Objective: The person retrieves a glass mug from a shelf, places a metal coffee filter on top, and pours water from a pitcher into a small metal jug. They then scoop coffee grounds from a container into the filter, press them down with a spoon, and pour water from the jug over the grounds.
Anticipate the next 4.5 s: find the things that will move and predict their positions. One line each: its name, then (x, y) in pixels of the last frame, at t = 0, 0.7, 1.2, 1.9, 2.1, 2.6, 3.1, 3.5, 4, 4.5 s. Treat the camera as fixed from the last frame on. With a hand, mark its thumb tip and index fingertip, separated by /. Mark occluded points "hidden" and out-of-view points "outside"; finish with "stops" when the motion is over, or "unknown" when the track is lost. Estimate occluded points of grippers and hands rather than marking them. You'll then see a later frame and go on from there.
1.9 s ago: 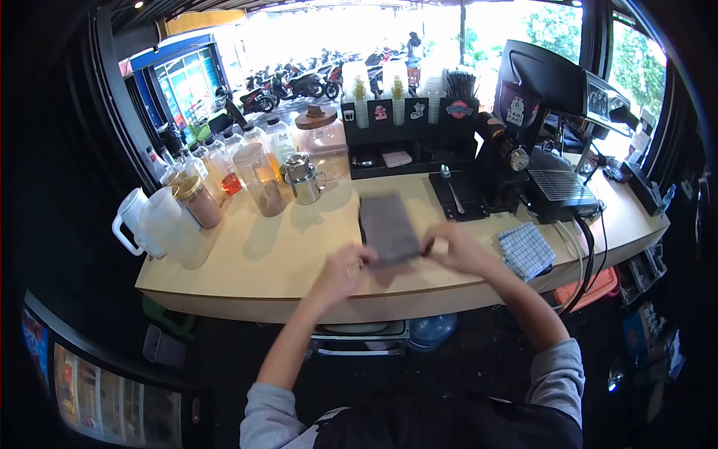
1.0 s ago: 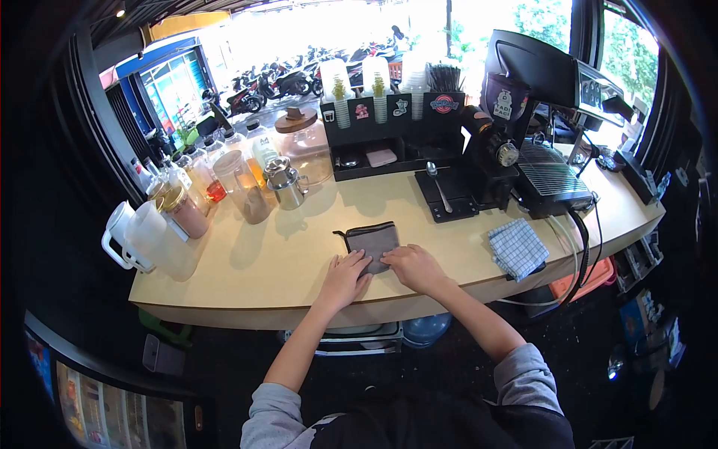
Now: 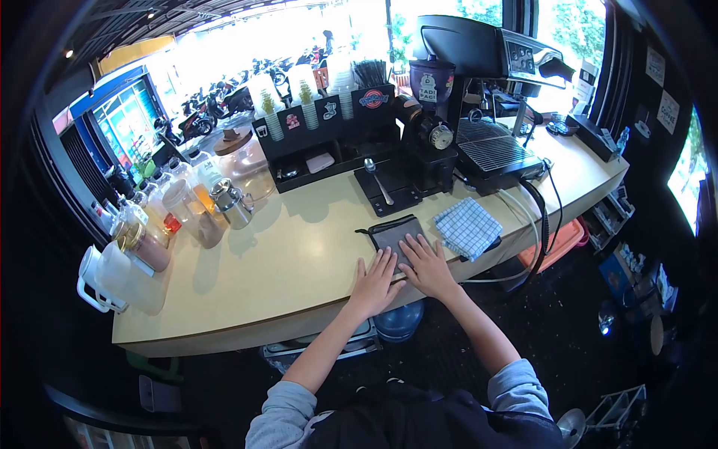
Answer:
right hand: (402, 267)/(404, 243) (424, 355)/(431, 355) (434, 431)/(440, 432) outside outside (454, 437)/(448, 436) outside/(457, 448) outside outside outside

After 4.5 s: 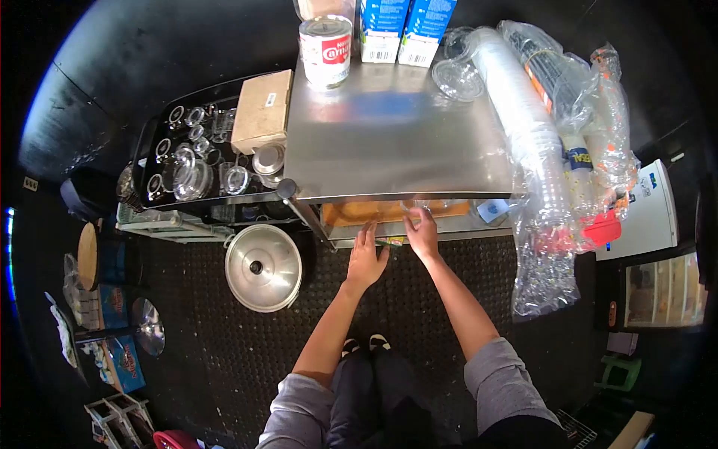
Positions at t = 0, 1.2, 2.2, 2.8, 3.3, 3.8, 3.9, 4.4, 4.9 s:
clear glass mug: (415, 210) (422, 323) hidden hidden hidden hidden hidden hidden hidden
left hand: (386, 248)/(374, 223) (410, 357)/(402, 329) unknown
right hand: (403, 217)/(409, 213) (441, 339)/(461, 299) unknown

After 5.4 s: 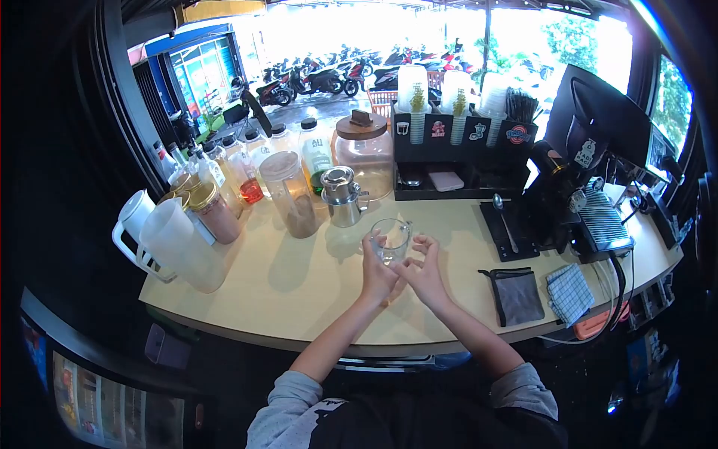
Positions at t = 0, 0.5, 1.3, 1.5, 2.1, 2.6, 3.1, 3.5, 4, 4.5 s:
clear glass mug: (390, 241) (380, 244) (373, 241) (378, 241) (426, 245) (426, 245) (426, 245) (426, 245) (426, 245) (418, 251)
metal coffee filter: (340, 186) (340, 186) (339, 176) (349, 174) (416, 190) (409, 198) (426, 213) (435, 215) (432, 221) (424, 221)
round metal filter lid: (338, 176) (338, 176) (339, 164) (348, 160) (417, 175) (411, 188) (428, 202) (437, 205) (434, 205) (426, 204)
left hand: (410, 263)/(381, 233) (388, 270)/(356, 227) (391, 274)/(360, 221) (389, 272)/(358, 222) (401, 248)/(376, 226) (390, 217)/(387, 214) (399, 209)/(405, 217) (406, 206)/(414, 211) (410, 208)/(410, 209) (398, 243)/(396, 241)
right hand: (392, 265)/(420, 237) (400, 253)/(392, 230) (356, 171)/(355, 179) (373, 167)/(370, 176) (417, 216)/(408, 214) (394, 229)/(391, 218) (399, 236)/(402, 230) (410, 236)/(408, 228) (441, 208)/(450, 179) (414, 226)/(423, 175)

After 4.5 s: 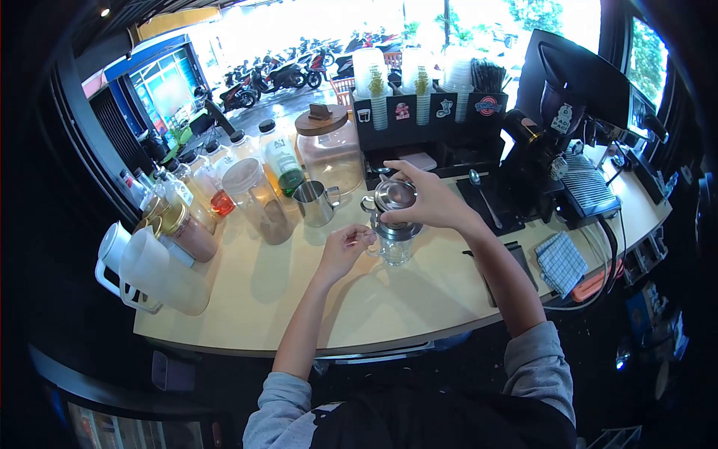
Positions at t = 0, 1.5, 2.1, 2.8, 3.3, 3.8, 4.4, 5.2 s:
clear glass mug: (394, 247) (352, 245) (368, 249) (368, 249) (355, 262) (338, 247) stops
metal coffee filter: (396, 213) (355, 206) (361, 209) (361, 209) (353, 221) (335, 209) stops
round metal filter lid: (395, 195) (402, 243) stops
small steel jug: (313, 203) (313, 203) (312, 201) (285, 279) (275, 276) (265, 274) (245, 280) (199, 302)
left hand: (374, 238)/(371, 236) (337, 234)/(342, 232) (336, 207)/(293, 195) (313, 279)/(274, 271) (298, 282)/(264, 268) (289, 284)/(260, 264) (270, 290)/(243, 268) (121, 282)/(124, 274)
right hand: (385, 221)/(389, 163) (360, 220)/(362, 178) (389, 220)/(398, 169) (345, 316)/(339, 300) (388, 260)/(390, 262) (327, 253)/(328, 250) (293, 273)/(302, 265) (211, 282)/(216, 291)

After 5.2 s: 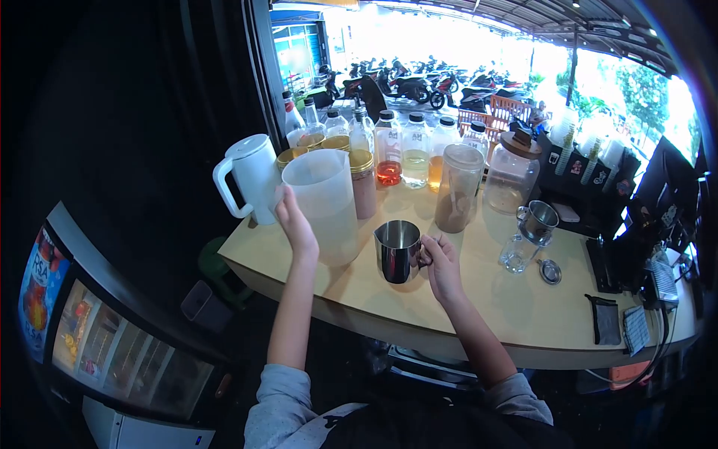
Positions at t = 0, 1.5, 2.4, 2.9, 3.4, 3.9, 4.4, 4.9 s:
small steel jug: (398, 250) (462, 250) (465, 257) (466, 259) (465, 262) (466, 267) (464, 266) (448, 243)
translucent plastic pitcher: (323, 207) (406, 210) (410, 211) (409, 212) (411, 216) (413, 218) (411, 217) (384, 204)
left hand: (290, 187)/(286, 183) (410, 168)/(409, 163) (413, 171)/(411, 166) (414, 172)/(410, 167) (417, 178)/(413, 171) (419, 181)/(416, 173) (413, 178)/(411, 172) (369, 162)/(366, 158)
right hand: (426, 236)/(428, 247) (481, 238)/(486, 250) (486, 248)/(491, 261) (486, 250)/(493, 263) (486, 255)/(492, 266) (486, 259)/(492, 270) (485, 258)/(491, 268) (473, 232)/(479, 245)

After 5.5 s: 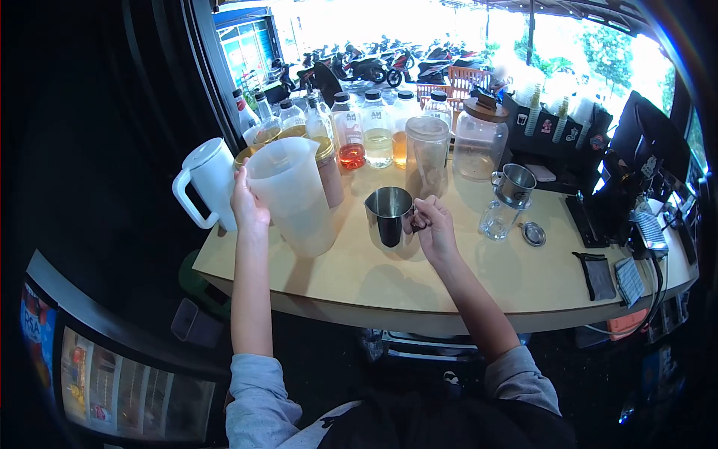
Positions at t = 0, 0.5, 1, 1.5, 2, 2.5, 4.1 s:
small steel jug: (390, 217) (402, 225) (498, 256) (578, 233) (577, 219) stops
clear container of coffee grounds: (426, 157) (426, 157) (426, 157) (426, 157) (426, 157) (426, 157) (414, 213)
left hand: (245, 163)/(254, 155) (291, 205)/(260, 196) (502, 288)/(492, 231) (580, 256)/(570, 217) (579, 236)/(568, 202) (577, 237)/(567, 203) (454, 201)/(426, 180)
right hand: (419, 199)/(430, 213) (432, 207)/(443, 222) (524, 250)/(528, 263) (593, 252)/(595, 241) (591, 272)/(594, 255) (598, 268)/(602, 253) (409, 188)/(440, 154)

